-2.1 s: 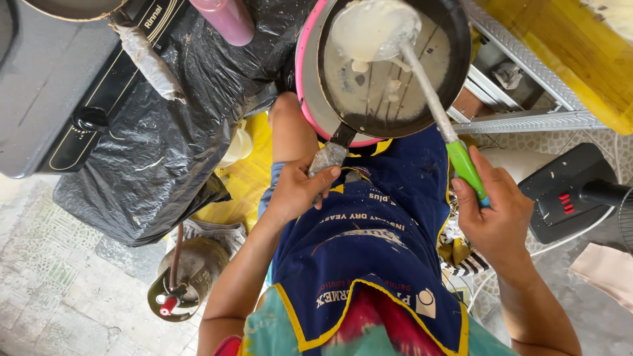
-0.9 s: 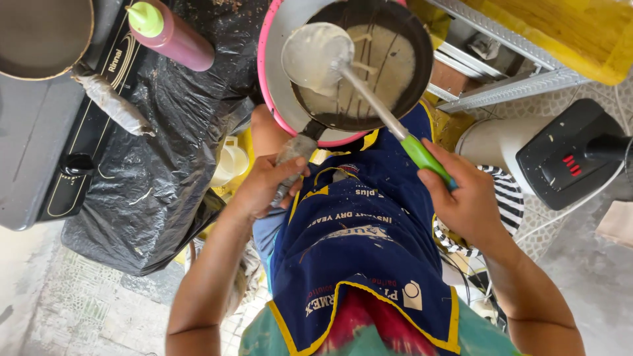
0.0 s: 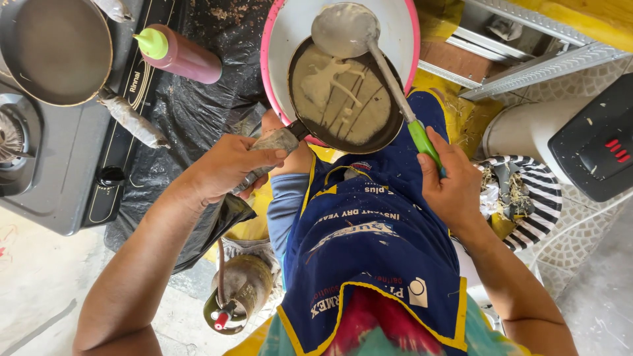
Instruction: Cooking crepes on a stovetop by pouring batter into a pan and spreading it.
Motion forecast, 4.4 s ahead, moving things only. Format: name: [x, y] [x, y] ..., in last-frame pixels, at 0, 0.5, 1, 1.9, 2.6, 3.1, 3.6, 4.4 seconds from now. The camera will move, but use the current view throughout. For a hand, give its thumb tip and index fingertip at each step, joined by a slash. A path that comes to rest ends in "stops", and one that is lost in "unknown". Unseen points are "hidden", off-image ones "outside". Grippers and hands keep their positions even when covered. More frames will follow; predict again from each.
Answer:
black frying pan with wrapped handle: [345, 94] [354, 91] [276, 74] [233, 78] [333, 55] [342, 52] [341, 52] [329, 53]
metal ladle with green handle: [389, 81] [394, 78] [409, 75] [354, 128] [379, 42] [377, 40] stops
left hand: [285, 155]/[278, 169] [284, 154]/[281, 168] [250, 175]/[237, 174] [240, 178]/[220, 178] [295, 156]/[291, 174] [298, 157]/[309, 168] [301, 162]/[302, 175] [288, 160]/[279, 177]
right hand: [422, 153]/[425, 129] [423, 148]/[429, 124] [427, 115]/[437, 105] [387, 137]/[386, 132] [409, 117]/[419, 87] [412, 114]/[419, 83] [408, 114]/[415, 84] [415, 115]/[424, 86]

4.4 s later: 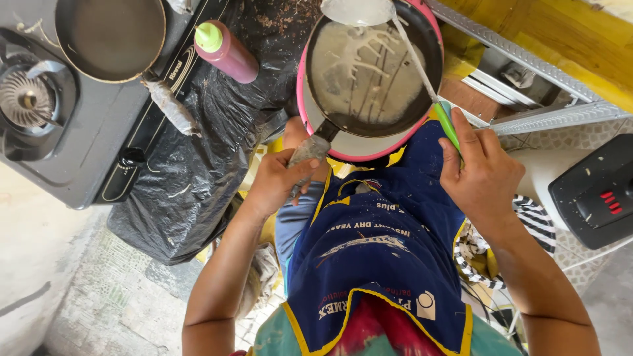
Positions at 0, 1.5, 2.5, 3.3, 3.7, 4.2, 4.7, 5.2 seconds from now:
black frying pan with wrapped handle: [374, 69] [373, 58] [374, 49] [247, 23] [27, 122] outside outside outside
metal ladle with green handle: [415, 61] [456, 91] [463, 79] [395, 133] stops
left hand: [318, 162]/[306, 177] [315, 151]/[308, 165] [313, 149]/[312, 157] [251, 168]/[254, 174] [131, 221]/[147, 213] [109, 19]/[129, 33] outside/[170, 4] [315, 120]/[311, 122]
right hand: [444, 137]/[457, 111] [473, 166]/[491, 146] [478, 163]/[498, 143] [409, 133]/[423, 128] outside outside [423, 25]/[410, 10] [435, 83]/[420, 51]

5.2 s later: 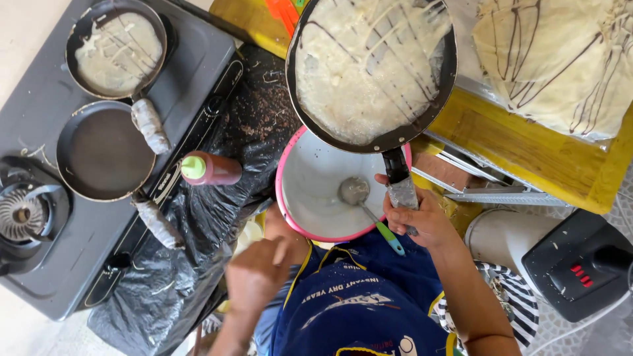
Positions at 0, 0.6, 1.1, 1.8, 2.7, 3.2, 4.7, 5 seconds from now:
black frying pan with wrapped handle: [371, 67] [363, 106] [334, 115] [572, 68] hidden hidden [77, 174] [99, 180]
cooked crepe with chocolate stripes: [368, 65] [362, 102] [334, 111] hidden hidden hidden hidden hidden
left hand: [286, 244]/[282, 245] [320, 275]/[315, 277] [313, 279]/[308, 282] [314, 263]/[311, 263] [317, 262]/[313, 262] [314, 270]/[307, 271] [278, 304]/[270, 297] outside
right hand: [390, 215]/[378, 178] [391, 250]/[375, 209] [380, 250]/[362, 214] [563, 147]/[612, 116] [601, 119]/[600, 115] [494, 80]/[514, 64] [170, 215]/[185, 188] [310, 268]/[310, 253]

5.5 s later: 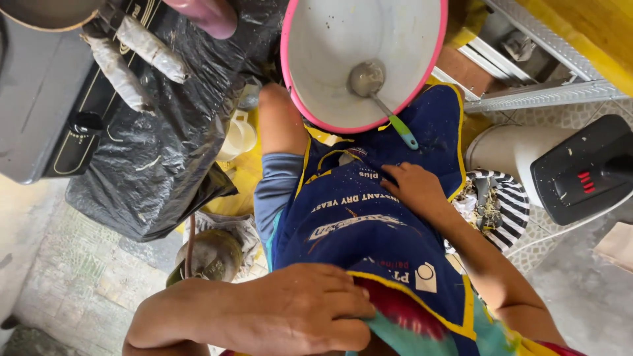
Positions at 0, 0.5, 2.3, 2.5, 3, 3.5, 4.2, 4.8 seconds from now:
black frying pan with wrapped handle: [49, 10] [49, 10] [49, 10] [49, 10] [49, 10] outside outside outside
left hand: [359, 347]/[353, 335] outside/[412, 354] [296, 154]/[285, 153] [302, 145]/[281, 120] [301, 134]/[281, 107] [149, 45]/[175, 50] [136, 76]/[145, 93] [432, 130]/[416, 124]
right hand: [381, 183]/[383, 166] [374, 205]/[367, 186] [401, 1]/outside outside [300, 5]/[295, 3] outside outside [576, 123]/[608, 97]

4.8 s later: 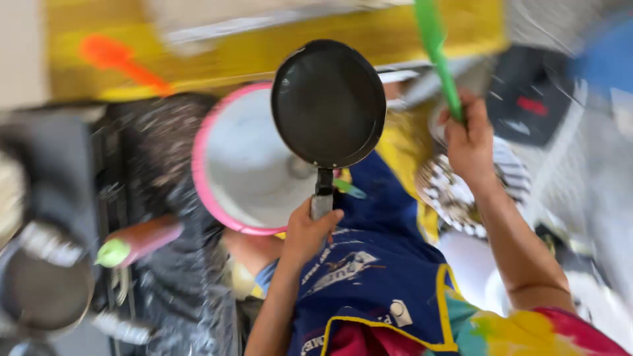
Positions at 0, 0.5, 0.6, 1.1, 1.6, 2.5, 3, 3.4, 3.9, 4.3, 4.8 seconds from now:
black frying pan with wrapped handle: [328, 104] [514, 213] [506, 220] [497, 184] [521, 201] [531, 212] outside outside outside outside hidden
black frying pan with wrapped handle: [44, 285] [44, 285] [44, 285] [44, 285] [44, 285] [44, 285] [44, 285] [44, 285] [70, 291] [28, 342] [371, 139]
green plastic spatula: [437, 54] [511, 204] [503, 215] [532, 214] [557, 204] [485, 162] [448, 141] [437, 142] [434, 135] [430, 136] [513, 152]
left hand: [342, 216]/[330, 218] [475, 258]/[455, 241] [473, 257]/[452, 242] [455, 229]/[441, 223] [452, 240]/[443, 241] [411, 278]/[407, 274] outside outside [101, 348]/[133, 326] outside [366, 258]/[354, 264]
right hand: [447, 125]/[449, 98] [493, 228]/[499, 221] [496, 235]/[498, 229] [516, 255]/[525, 240] [530, 233]/[542, 221] [531, 212]/[534, 213] [471, 163]/[476, 157] [461, 164]/[466, 155] [456, 160]/[456, 151] [451, 168]/[448, 161] [500, 207]/[502, 197]

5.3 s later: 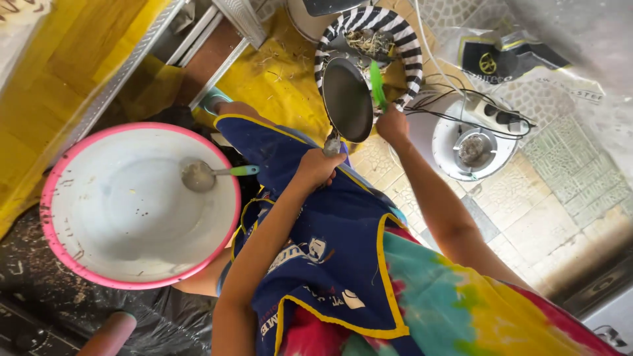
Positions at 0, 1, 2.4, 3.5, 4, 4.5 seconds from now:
black frying pan with wrapped handle: [347, 99] [313, 79] [320, 121] outside outside outside
green plastic spatula: [378, 87] [390, 70] [388, 63] [233, 66] [155, 84] [10, 355]
left hand: [344, 158]/[335, 166] [305, 142]/[308, 154] [248, 150]/[247, 156] outside outside outside
right hand: [381, 118]/[381, 105] [392, 117]/[393, 104] [429, 76]/[423, 69] [267, 71]/[269, 61] [213, 104]/[202, 100] [40, 343]/[8, 342]

